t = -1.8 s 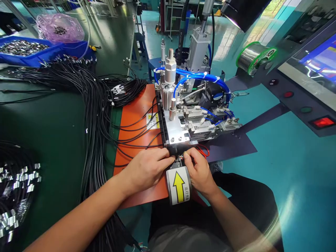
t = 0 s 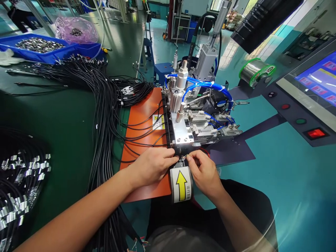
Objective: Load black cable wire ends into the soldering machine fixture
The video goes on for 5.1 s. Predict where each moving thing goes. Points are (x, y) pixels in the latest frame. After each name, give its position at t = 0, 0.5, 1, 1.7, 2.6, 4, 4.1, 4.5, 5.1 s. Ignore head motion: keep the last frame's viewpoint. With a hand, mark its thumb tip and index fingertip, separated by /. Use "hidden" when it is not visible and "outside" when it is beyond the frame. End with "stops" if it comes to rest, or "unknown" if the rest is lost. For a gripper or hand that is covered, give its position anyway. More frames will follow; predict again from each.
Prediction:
black cable with stripped wire ends: (179, 159) (179, 159) (179, 159) (179, 159) (164, 147) hidden hidden hidden hidden
small bunch of black cables with stripped ends: hidden hidden hidden hidden hidden (159, 182) (170, 185) (189, 176) (187, 177)
right hand: (190, 157)/(188, 162) (190, 154)/(187, 154) (189, 154)/(187, 159) (188, 153)/(187, 160) (197, 166)/(197, 173) (175, 190)/(170, 202) (188, 183)/(180, 196) (211, 167)/(195, 169) (211, 163)/(199, 164)

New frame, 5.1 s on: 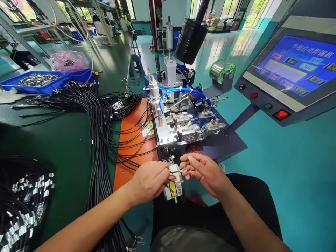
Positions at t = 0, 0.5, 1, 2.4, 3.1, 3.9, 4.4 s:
left hand: (170, 178)/(167, 181) (168, 167)/(168, 168) (170, 168)/(168, 169) (170, 167)/(171, 167) (168, 167)/(171, 169) stops
right hand: (189, 157)/(182, 160) (186, 161)/(184, 156) (181, 162)/(179, 159) (186, 159)/(182, 155) (180, 165)/(175, 158) (183, 167)/(176, 158) (183, 166)/(178, 159)

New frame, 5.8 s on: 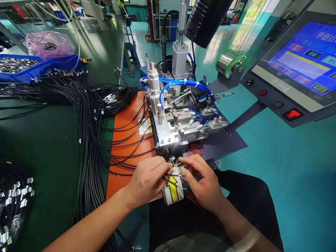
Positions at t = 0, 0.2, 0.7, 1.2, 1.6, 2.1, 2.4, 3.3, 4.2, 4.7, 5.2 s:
right hand: (185, 170)/(179, 160) (185, 171)/(179, 161) (186, 173)/(178, 162) (185, 172)/(180, 162) (181, 169)/(178, 167) (178, 168)/(174, 169) (175, 172)/(170, 171) (184, 163)/(179, 163) (180, 164)/(178, 161) (182, 161)/(180, 159) (176, 167)/(178, 162)

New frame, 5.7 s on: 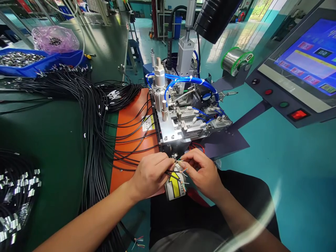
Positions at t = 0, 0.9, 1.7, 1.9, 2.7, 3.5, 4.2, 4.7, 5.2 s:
left hand: (169, 167)/(175, 167) (170, 167)/(176, 166) (172, 166)/(179, 163) (170, 166)/(177, 160) (161, 167)/(174, 161) (164, 163)/(174, 157) stops
right hand: (182, 163)/(180, 163) (184, 163)/(184, 167) (184, 166)/(185, 170) (184, 161)/(184, 166) (184, 158)/(181, 162) (181, 153)/(179, 158) stops

